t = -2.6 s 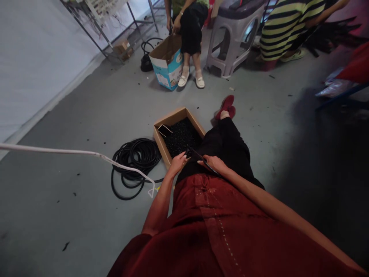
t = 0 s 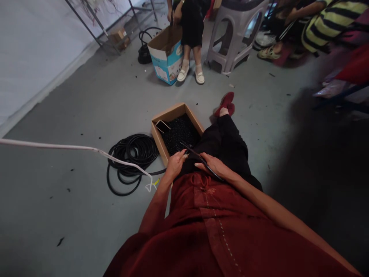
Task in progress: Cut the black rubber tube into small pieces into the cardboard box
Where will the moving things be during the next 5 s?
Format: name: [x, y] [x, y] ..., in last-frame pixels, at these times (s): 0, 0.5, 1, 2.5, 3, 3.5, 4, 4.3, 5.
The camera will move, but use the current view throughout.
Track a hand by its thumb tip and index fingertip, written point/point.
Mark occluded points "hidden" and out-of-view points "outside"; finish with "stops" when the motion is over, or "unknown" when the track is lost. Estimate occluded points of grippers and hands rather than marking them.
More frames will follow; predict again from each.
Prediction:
large black-handled scissors: [200, 158] [198, 158] [198, 159] [206, 156] [201, 159] [199, 158] [198, 157] [198, 159] [209, 158]
right hand: [196, 164]/[198, 159] [195, 162]/[200, 161] [194, 162]/[200, 161] [203, 163]/[204, 157] [198, 166]/[200, 159] [196, 164]/[198, 158] [194, 161]/[200, 161] [193, 162]/[200, 160] [205, 161]/[209, 162]

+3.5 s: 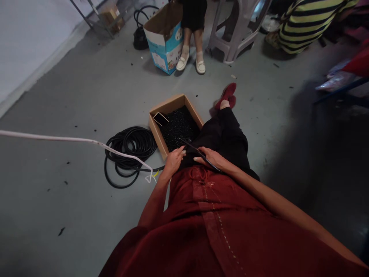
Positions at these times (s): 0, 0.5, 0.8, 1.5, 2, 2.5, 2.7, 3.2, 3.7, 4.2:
large black-handled scissors: [198, 152] [197, 152] [197, 153] [208, 153] [207, 153] [206, 154] [205, 152] [203, 153] [202, 153] [196, 150]
left hand: [184, 152]/[186, 147] [184, 151]/[186, 147] [184, 152]/[186, 149] [180, 150]/[181, 144] [188, 147]/[188, 144] [189, 147]/[189, 142] [190, 147]/[190, 142] [191, 148]/[192, 146] [189, 146]/[190, 142] [187, 146]/[188, 153]
right hand: [195, 158]/[196, 152] [193, 156]/[198, 156] [192, 156]/[199, 155] [204, 156]/[208, 157] [203, 160]/[205, 154] [202, 162]/[204, 155] [201, 162]/[203, 154] [200, 163]/[202, 153] [197, 156]/[201, 154] [195, 155]/[199, 154]

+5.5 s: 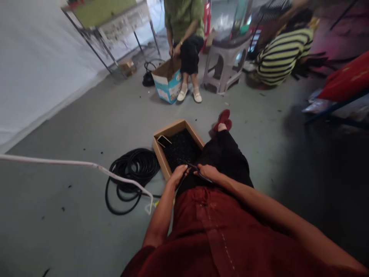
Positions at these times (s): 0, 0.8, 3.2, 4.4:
large black-handled scissors: hidden [206, 166] [214, 163] [212, 169]
left hand: [189, 166]/[189, 172] [187, 166]/[188, 161] unknown

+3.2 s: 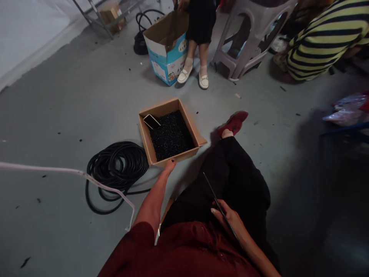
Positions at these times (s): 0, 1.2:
large black-handled scissors: [217, 202] [216, 234]
right hand: [212, 209]/[212, 205] [212, 252]/[210, 232]

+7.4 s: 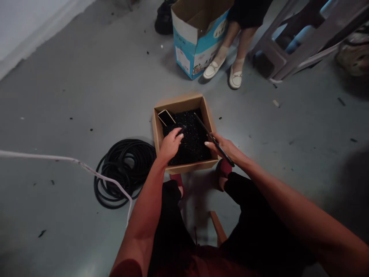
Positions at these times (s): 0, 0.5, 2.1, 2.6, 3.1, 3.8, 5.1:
large black-handled scissors: [212, 138] [210, 141] [201, 130] [201, 132] [202, 134] [211, 129] [197, 141]
long coiled black rubber tube: [125, 170] [126, 168] [119, 178] [119, 177] [121, 178] [128, 177] [127, 169]
right hand: [206, 142]/[207, 137] [203, 148]/[204, 142] [192, 148]/[196, 139] [192, 148]/[196, 139] [191, 148]/[195, 139] [198, 139]/[202, 134] [191, 149]/[193, 142]

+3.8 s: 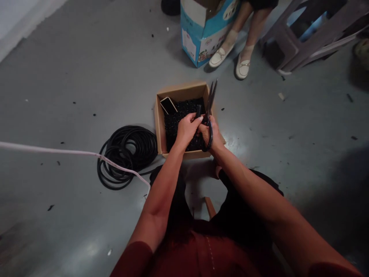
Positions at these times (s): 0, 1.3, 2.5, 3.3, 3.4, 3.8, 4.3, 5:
large black-handled scissors: [209, 114] [195, 126] [195, 130] [201, 125] [205, 122] [211, 114] [212, 112] [195, 130]
left hand: [200, 118]/[201, 116] [181, 116]/[186, 116] [183, 122]/[187, 127] [189, 126]/[192, 129] [190, 127]/[195, 129] [197, 131]/[200, 125] [189, 122]/[194, 119] [179, 123]/[184, 119]
right hand: [195, 122]/[200, 119] [189, 132]/[191, 127] [190, 133]/[193, 134] [195, 130]/[199, 131] [196, 126]/[200, 125] [201, 122]/[205, 116] [201, 119]/[204, 117] [188, 136]/[191, 130]

